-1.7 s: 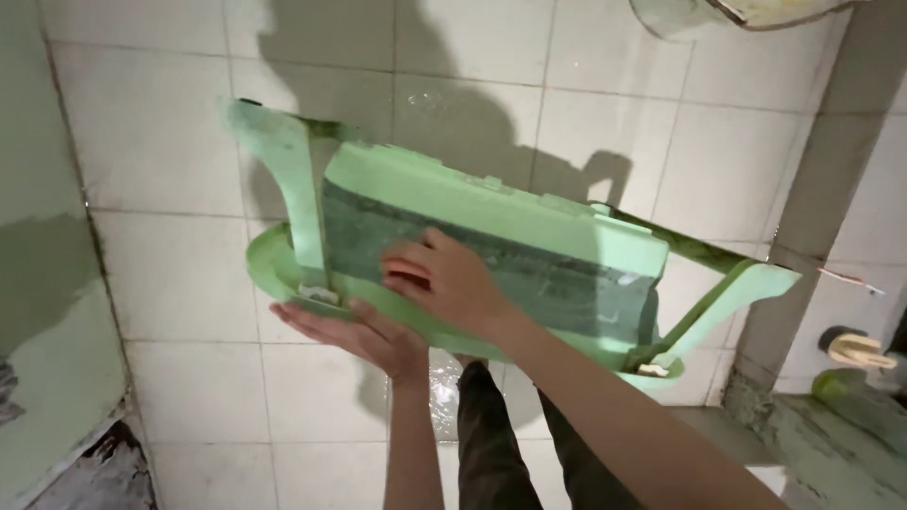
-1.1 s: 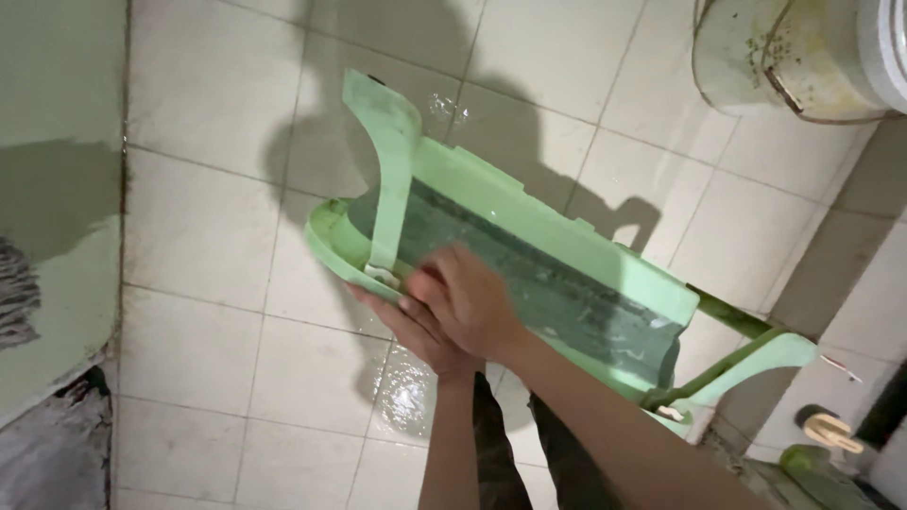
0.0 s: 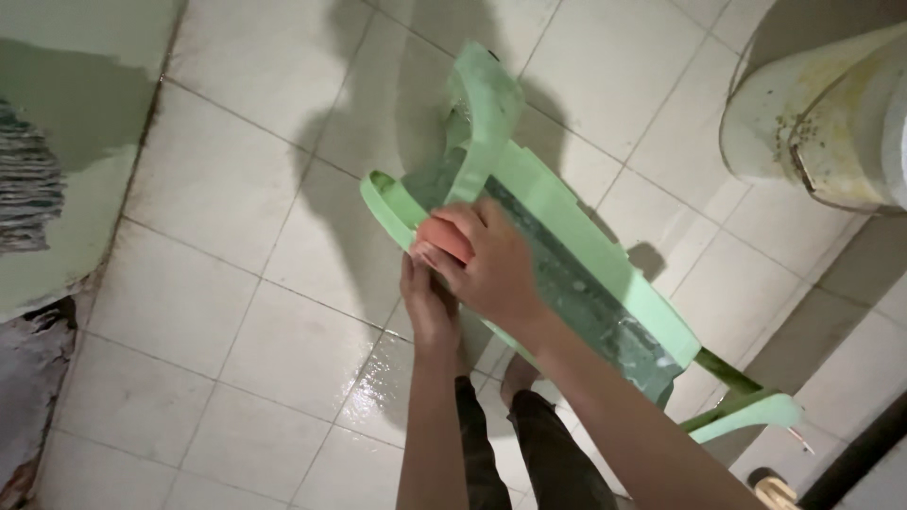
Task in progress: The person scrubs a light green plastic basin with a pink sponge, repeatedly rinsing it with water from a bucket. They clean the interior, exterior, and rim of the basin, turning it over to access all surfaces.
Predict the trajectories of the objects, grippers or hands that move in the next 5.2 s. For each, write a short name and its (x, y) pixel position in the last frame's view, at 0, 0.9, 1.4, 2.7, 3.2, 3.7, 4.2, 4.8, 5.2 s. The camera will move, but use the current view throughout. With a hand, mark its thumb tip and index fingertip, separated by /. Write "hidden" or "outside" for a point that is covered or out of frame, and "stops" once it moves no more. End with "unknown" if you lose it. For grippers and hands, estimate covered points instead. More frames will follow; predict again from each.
light green folding basin: (546, 269) (522, 257) (533, 271) (518, 243) (508, 238) (512, 242) (525, 251) (549, 263) (540, 258)
pink scrub brush: (445, 239) (488, 269) (442, 189) (484, 15) (484, 3) (503, 53) (527, 220) (491, 249) (572, 312)
left hand: (413, 248)/(427, 226) (402, 248)/(416, 232) (408, 244)/(424, 236) (466, 198)/(449, 188) (447, 197)/(444, 185) (441, 207)/(443, 186) (439, 199)/(439, 186) (436, 206)/(439, 191) (443, 238)/(392, 227)
right hand: (426, 252)/(441, 218) (461, 275)/(483, 255) (434, 190)/(438, 160) (447, 50)/(478, 15) (471, 39)/outside (483, 67)/(520, 36) (513, 222)/(521, 196) (476, 254)/(486, 234) (548, 316)/(557, 289)

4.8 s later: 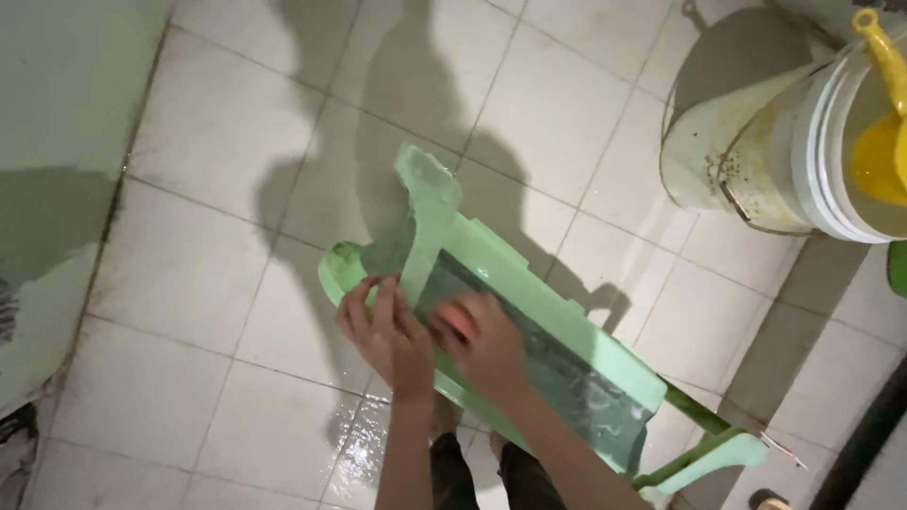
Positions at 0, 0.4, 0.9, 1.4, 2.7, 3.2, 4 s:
light green folding basin: (510, 333) (503, 326) (508, 337) (520, 340) (537, 332) (489, 244) (457, 235)
pink scrub brush: (455, 322) (539, 377) (531, 402) (506, 391) (747, 473) (614, 421) (681, 363)
left hand: (397, 288)/(399, 273) (406, 318)/(359, 308) (449, 377)/(431, 348) (449, 377)/(432, 348) (637, 477)/(591, 444) (554, 389)/(520, 358) (571, 394)/(534, 373)
right hand: (442, 327)/(449, 308) (517, 383)/(523, 354) (513, 400)/(509, 380) (495, 396)/(498, 377) (721, 467)/(745, 440) (598, 433)/(618, 397) (655, 362)/(680, 351)

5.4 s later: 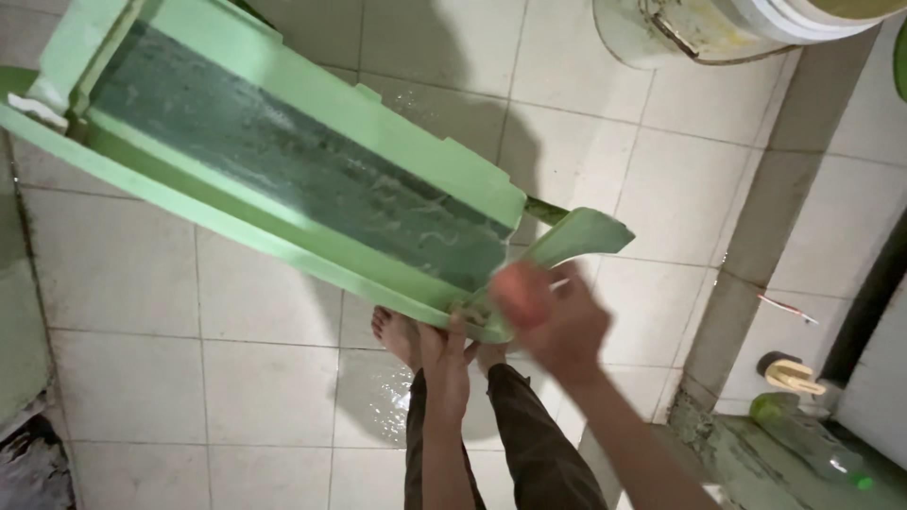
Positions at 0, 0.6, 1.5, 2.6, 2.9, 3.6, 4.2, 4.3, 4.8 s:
light green folding basin: (291, 163) (296, 161) (310, 172) (268, 228) (255, 259) (199, 325) (55, 363) (48, 366) (111, 350)
pink scrub brush: (520, 292) (573, 256) (692, 254) (522, 322) (509, 323) (429, 436) outside outside outside
left hand: (455, 313)/(442, 296) (460, 316)/(445, 300) (457, 306)/(391, 302) (266, 375)/(247, 371) (241, 425)/(220, 422) (288, 472)/(312, 430) outside/(156, 507) outside/(167, 506) outside/(203, 500)
right hand: (509, 285)/(552, 253) (545, 253)/(581, 242) (671, 243)/(691, 246) (524, 278)/(496, 298) (509, 281)/(478, 317) (392, 396)/(393, 395) outside outside outside

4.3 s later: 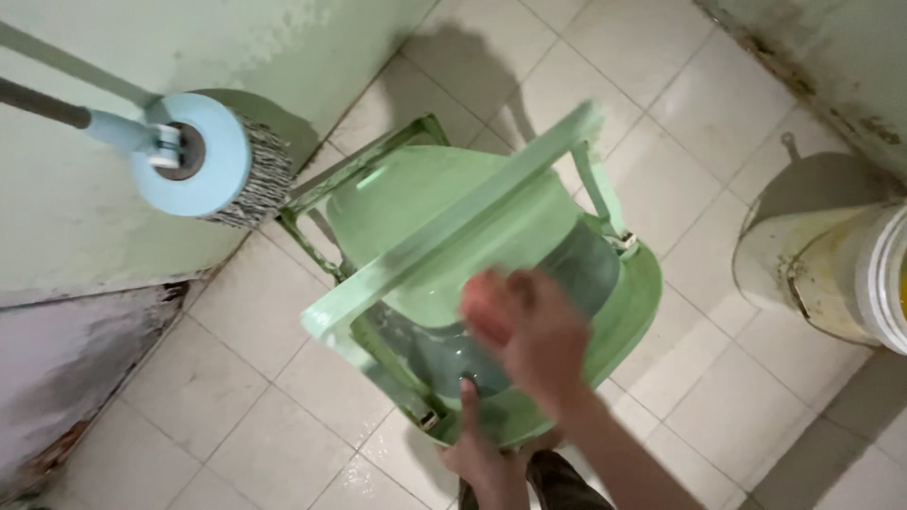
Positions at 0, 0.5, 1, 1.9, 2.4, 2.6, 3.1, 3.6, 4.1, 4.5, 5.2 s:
light green folding basin: (475, 269) (471, 278) (478, 271) (444, 275) (424, 282) (437, 271) (411, 287) (394, 300) (404, 303) (413, 314) (430, 293)
pink scrub brush: (486, 307) (465, 309) (447, 327) (376, 347) (456, 401) (351, 425) (492, 345) (484, 352) (498, 319) (426, 358) (471, 246)
left hand: (467, 381)/(453, 383) (454, 400)/(443, 396) (461, 390)/(447, 380) (347, 425)/(391, 360) (340, 434)/(366, 387) (358, 432)/(391, 390) (312, 437)/(335, 392) (284, 450)/(306, 413) (310, 454)/(331, 421) (327, 453)/(347, 418) (355, 444)/(375, 408)
right hand: (470, 315)/(492, 273) (439, 302)/(457, 272) (439, 315)/(472, 304) (380, 370)/(373, 335) (448, 429)/(440, 387) (335, 430)/(348, 405) (461, 374)/(459, 341) (463, 378)/(454, 344) (471, 319)/(480, 311) (396, 347)/(405, 333) (449, 248)/(468, 229)

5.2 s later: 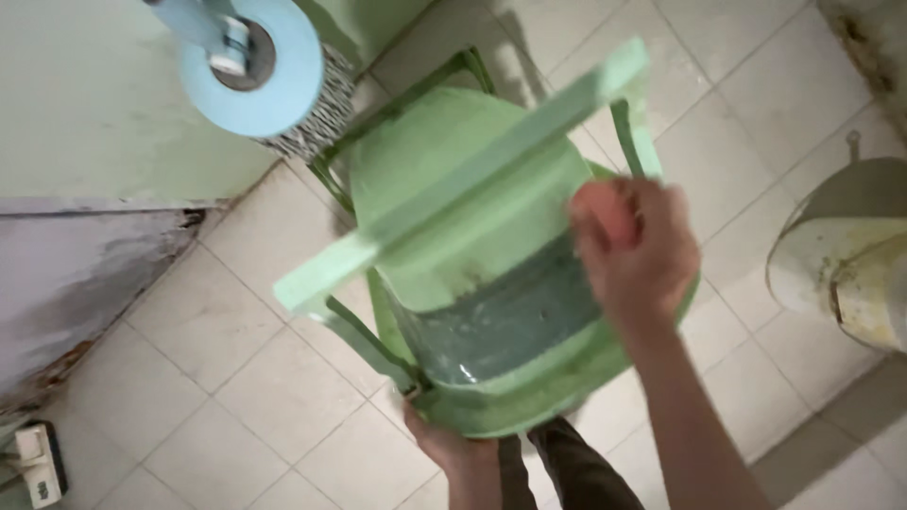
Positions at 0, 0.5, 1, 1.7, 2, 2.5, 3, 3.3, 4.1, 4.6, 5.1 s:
light green folding basin: (496, 255) (511, 258) (516, 269) (532, 263) (520, 264) (521, 285) (504, 297) (518, 297) (483, 212) (484, 207) (413, 167)
pink scrub brush: (607, 213) (637, 247) (666, 242) (568, 312) (643, 309) (692, 232) (666, 232) (675, 219) (467, 90) (488, 42) (295, 29)
left hand: (408, 403)/(427, 368) (442, 415)/(459, 381) (464, 419)/(475, 386) (473, 415)/(483, 380) (462, 421)/(471, 388) (444, 425)/(441, 394) (392, 366)/(336, 348) (411, 352)/(370, 334) (305, 276)/(331, 259) (302, 298)/(339, 283) (254, 297)/(276, 289)
right hand: (577, 212)/(609, 192) (601, 258)/(638, 238) (629, 248)/(665, 229) (553, 308)/(562, 295) (621, 296)/(654, 271) (711, 187)/(674, 194) (690, 186)/(653, 190) (707, 170)/(663, 174) (403, 140)/(455, 50) (445, 50)/outside (256, 68)/outside

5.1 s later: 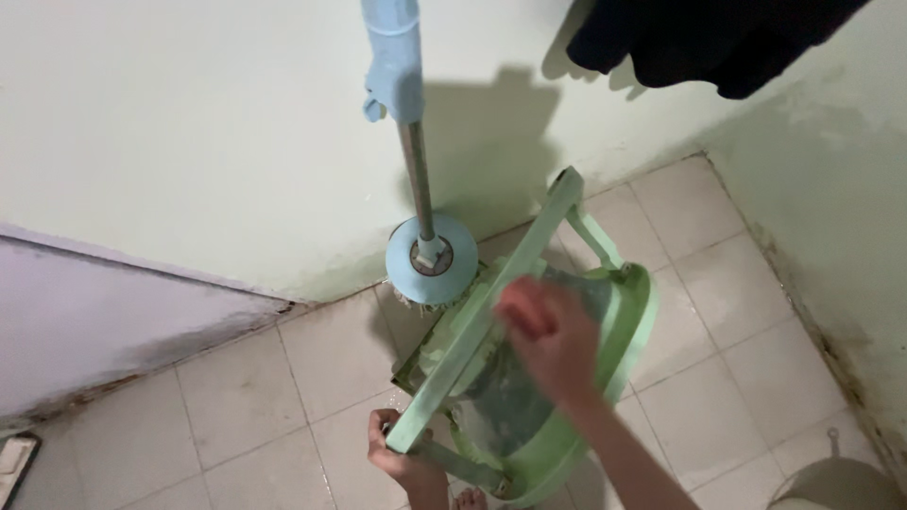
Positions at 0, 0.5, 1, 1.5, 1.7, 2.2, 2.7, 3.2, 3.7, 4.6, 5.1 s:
light green folding basin: (524, 368) (530, 353) (531, 360) (523, 359) (519, 368) (531, 373) (528, 367) (517, 381) (496, 381) (524, 353) (523, 349)
pink scrub brush: (526, 309) (457, 357) (418, 435) (436, 392) (467, 333) (422, 391) (441, 399) (486, 353) (556, 230) (610, 279) (613, 312)
left hand: (389, 418)/(403, 416) (378, 419)/(400, 417) (362, 458)/(399, 428) (354, 457)/(388, 438) (347, 454)/(384, 438) (361, 442)/(393, 425) (340, 440)/(375, 427) (323, 437)/(359, 430) (326, 416)/(357, 413) (413, 371)/(391, 379) (580, 268)/(545, 247)
right hand: (498, 317)/(529, 292) (435, 369)/(440, 350) (414, 427)/(435, 382) (413, 402)/(439, 373) (443, 329)/(468, 311) (405, 400)/(432, 365) (424, 413)/(432, 374) (474, 358)/(488, 323) (528, 236)/(547, 219) (599, 255)/(621, 267) (605, 285)/(613, 313)

